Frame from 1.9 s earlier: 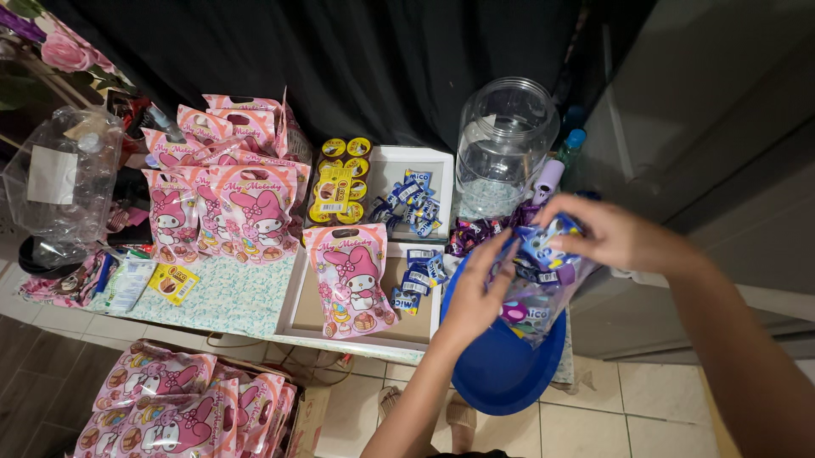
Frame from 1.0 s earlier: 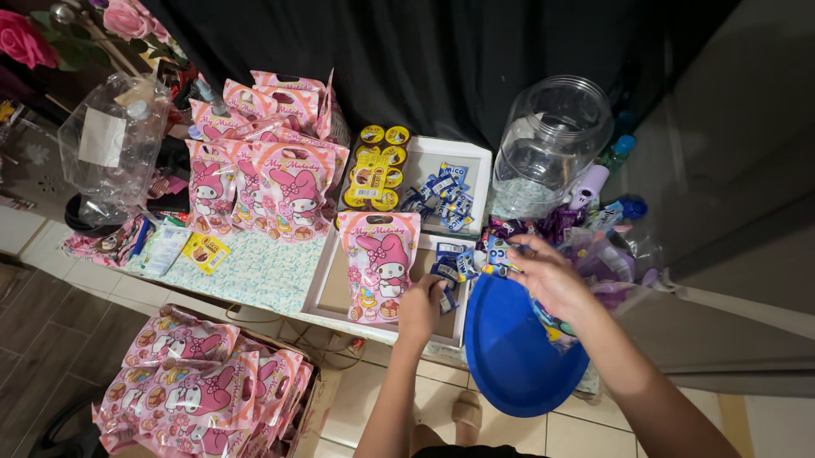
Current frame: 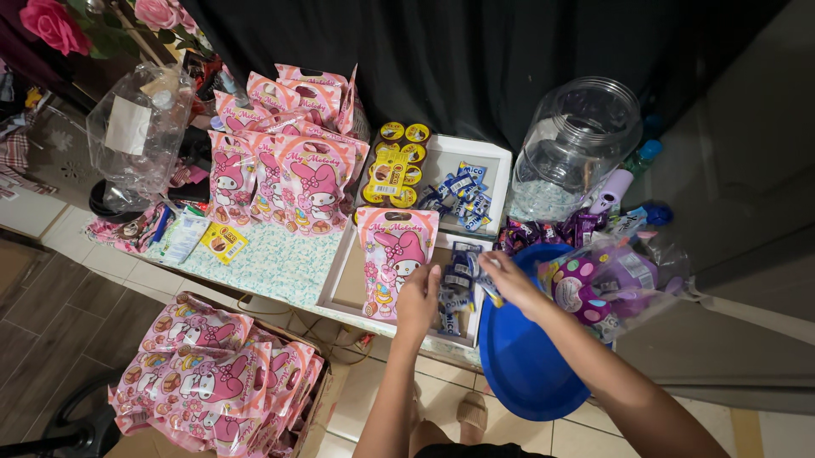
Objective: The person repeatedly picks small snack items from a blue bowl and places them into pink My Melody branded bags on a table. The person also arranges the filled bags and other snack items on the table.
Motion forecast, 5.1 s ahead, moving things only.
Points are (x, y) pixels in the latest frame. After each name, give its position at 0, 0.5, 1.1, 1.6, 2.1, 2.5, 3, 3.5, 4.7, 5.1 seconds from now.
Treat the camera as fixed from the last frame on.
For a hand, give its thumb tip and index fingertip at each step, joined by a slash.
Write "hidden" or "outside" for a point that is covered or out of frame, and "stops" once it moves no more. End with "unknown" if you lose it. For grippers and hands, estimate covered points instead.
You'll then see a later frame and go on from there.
clear candy bag with purple polka-dot print: (601, 285) (586, 292) (581, 290) (579, 291) (579, 292) (583, 290) (594, 281) stops
handful of blue Mico candy packets: (481, 280) (469, 282) (454, 285) (454, 285) (454, 285) (454, 285) (454, 285) (454, 285) (441, 259) (457, 206)
blue Mico candy packet: hidden hidden hidden hidden hidden hidden (544, 249) (471, 214) hidden hidden
left hand: (436, 267)/(434, 267) (480, 253)/(478, 253) (553, 275)/(554, 279) (542, 277)/(549, 277) (541, 276)/(550, 275) (542, 273)/(548, 271) (477, 286)/(483, 276) (421, 296)/(423, 282) (452, 271)/(445, 246) (454, 219)/(455, 198)
right hand: (481, 258)/(479, 257) (620, 254)/(613, 238) (602, 279)/(609, 270) (595, 260)/(599, 264) (597, 268)/(606, 261) (615, 251)/(615, 249) (548, 249)/(550, 244) (470, 207)/(480, 209) (459, 269)/(442, 246) (465, 215)/(465, 197)

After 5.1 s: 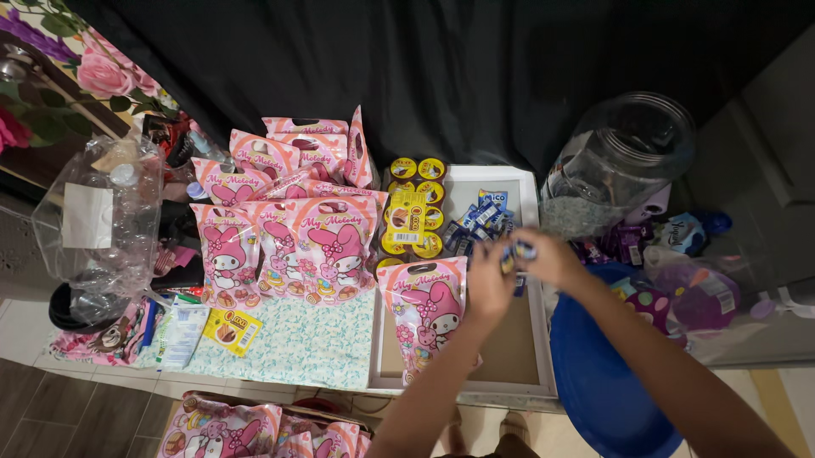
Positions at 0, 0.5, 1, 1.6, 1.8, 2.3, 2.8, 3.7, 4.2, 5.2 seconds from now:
pink My Melody bag: (427, 314) (427, 314) (437, 321) (429, 319) (433, 313) (446, 308) (441, 312) (443, 301) (448, 309) (451, 326)
handful of blue Mico candy packets: (516, 256) (504, 215) (483, 231) stops
a few blue Mico candy packets: hidden (493, 288) (481, 291) (491, 269) (481, 241) hidden hidden hidden hidden hidden
left hand: (511, 269)/(508, 245) (500, 228)/(502, 203) (420, 269)/(416, 267) (413, 288)/(411, 282) (423, 292)/(418, 285) (425, 282)/(401, 265) (450, 325)/(454, 345) (457, 324)/(454, 336) (444, 326)/(433, 306) (413, 343)/(420, 305)
right hand: (516, 260)/(512, 240) (506, 217)/(505, 190) (487, 314)/(473, 288) (506, 285)/(485, 259) (474, 251)/(467, 221) (458, 286)/(463, 286) (462, 319)/(455, 320) (469, 317)/(476, 300) (469, 318)/(447, 306) (486, 233)/(493, 220)

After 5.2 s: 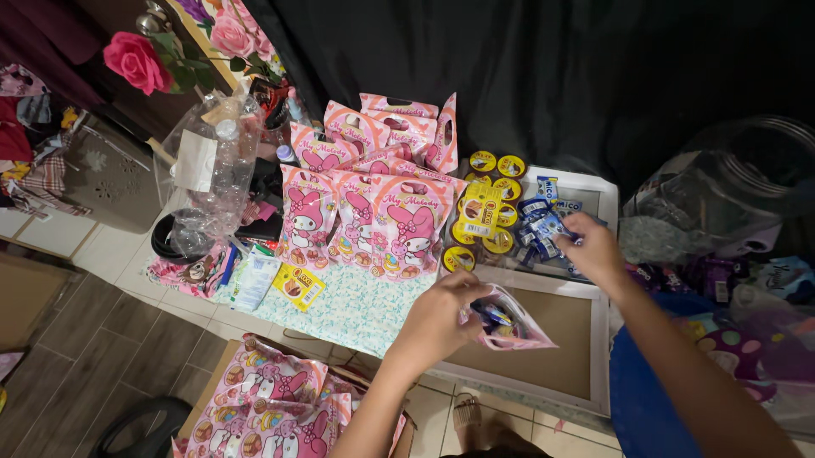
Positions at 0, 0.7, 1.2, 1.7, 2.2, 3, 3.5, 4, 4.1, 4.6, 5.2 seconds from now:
pink My Melody bag: (503, 321) (494, 349) (497, 337) (492, 320) (489, 318) (501, 323) (498, 320) (495, 325) (496, 326) (498, 326) (507, 324)
blue Mico candy packet: (553, 230) (488, 338) hidden hidden hidden hidden hidden hidden hidden hidden hidden
left hand: (476, 326)/(489, 291) (476, 357)/(492, 317) (483, 321)/(493, 296) (471, 299)/(460, 266) (484, 285)/(479, 280) (496, 290)/(488, 283) (506, 323)/(488, 265) (522, 307)/(519, 296) (523, 305)/(519, 295) (526, 304)/(524, 295) (512, 309)/(495, 300)
right hand: (554, 237)/(563, 225) (499, 349)/(497, 316) (493, 327)/(491, 310) (497, 293)/(502, 262) (491, 288)/(498, 276) (517, 305)/(516, 274) (545, 301)/(537, 284) (533, 306)/(536, 286) (537, 304)/(538, 284) (536, 302)/(542, 296) (549, 308)/(557, 300)

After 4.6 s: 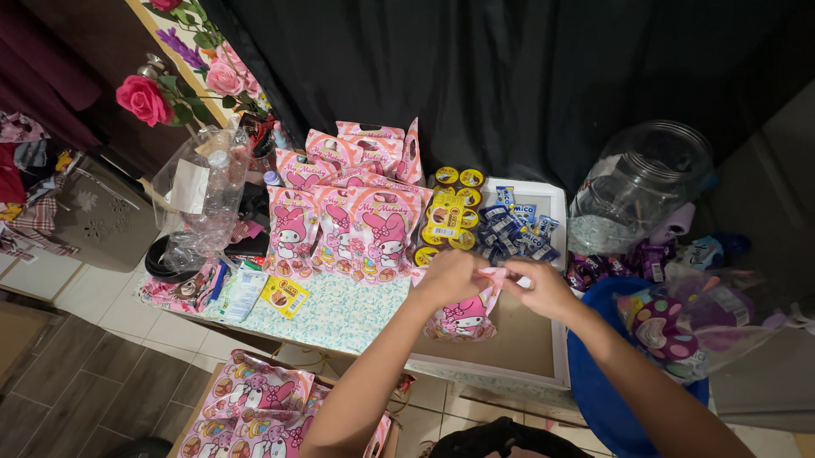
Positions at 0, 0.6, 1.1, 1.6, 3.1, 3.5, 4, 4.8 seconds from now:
pink My Melody bag: (466, 307) (474, 305) (476, 306) (489, 307) (491, 298) (493, 297) (496, 299) (418, 266)
left hand: (488, 284)/(486, 278) (477, 290)/(463, 285) (452, 293)/(448, 289) (450, 298)/(451, 293) (465, 282)/(460, 279) (463, 279)/(457, 278) (468, 293)/(452, 269) (307, 245)/(297, 233)
right hand: (497, 283)/(502, 279) (508, 286)/(515, 281) (516, 287)/(525, 282) (534, 290)/(538, 284) (509, 287)/(516, 281) (535, 286)/(538, 277) (539, 291)/(532, 281) (418, 229)/(419, 227)

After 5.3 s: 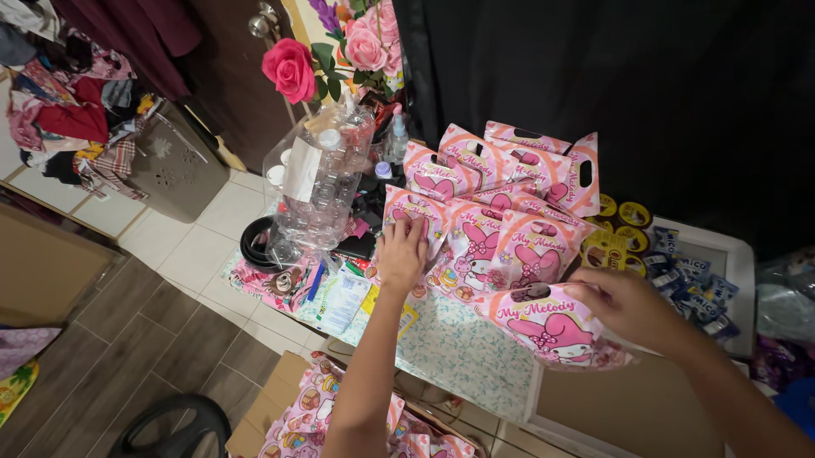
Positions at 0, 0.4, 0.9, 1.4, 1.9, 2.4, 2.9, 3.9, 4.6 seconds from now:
pink My Melody bag: (553, 328) (555, 329) (577, 334) (650, 376) (706, 393) (722, 413) (756, 439) (749, 432) (747, 434)
pink My Melody bag: (411, 229) (408, 244) (408, 258) stops
left hand: (423, 241)/(420, 220) (422, 245)/(419, 236) (453, 274)/(447, 281) (607, 340)/(595, 298) (744, 395)/(721, 376) (764, 412)/(757, 397) (775, 425)/(774, 412) (694, 422)/(684, 408) (734, 418)/(714, 408)
right hand: (568, 292)/(568, 294) (576, 294)/(577, 293) (616, 308)/(607, 298) (681, 350)/(678, 343) (739, 386)/(727, 368) (754, 406)/(747, 389) (792, 423)/(798, 412) (812, 419)/outside (732, 422)/(723, 403)

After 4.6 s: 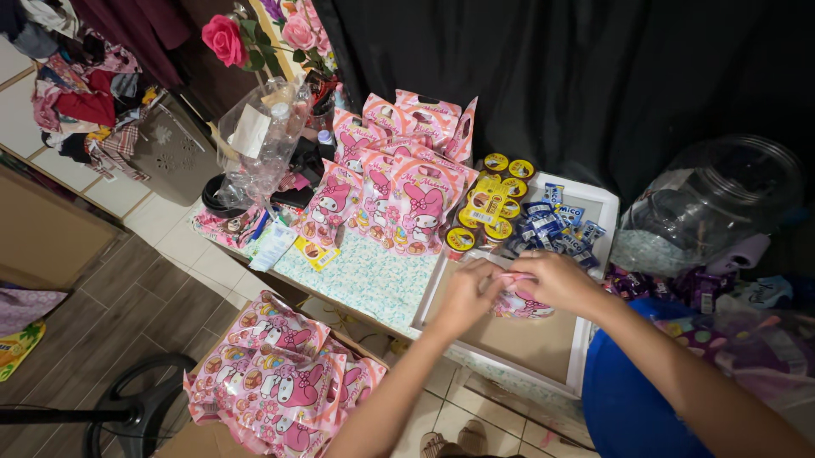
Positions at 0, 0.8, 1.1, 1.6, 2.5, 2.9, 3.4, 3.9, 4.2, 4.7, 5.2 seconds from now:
pink My Melody bag: (520, 295) (531, 297) (537, 292) (554, 302) (612, 278) (617, 285) (574, 244) (527, 115) (519, 120) (512, 109) (512, 109)
left hand: (509, 283)/(500, 278) (514, 280)/(507, 281) (509, 273)/(501, 273) (519, 259)/(513, 258) (527, 281)/(533, 291) (530, 292)/(535, 305) (516, 282)/(495, 257) (453, 219)/(453, 210) (442, 199)/(445, 192) (417, 200)/(421, 186) (395, 208)/(400, 204)
right hand: (510, 287)/(511, 278) (529, 287)/(530, 280) (564, 288)/(565, 282) (603, 301)/(605, 299) (698, 306)/(675, 306) (696, 314)/(674, 304) (631, 228)/(617, 222) (566, 90)/(557, 95) (549, 94)/(547, 93) (470, 161)/(472, 160) (438, 185)/(438, 182)

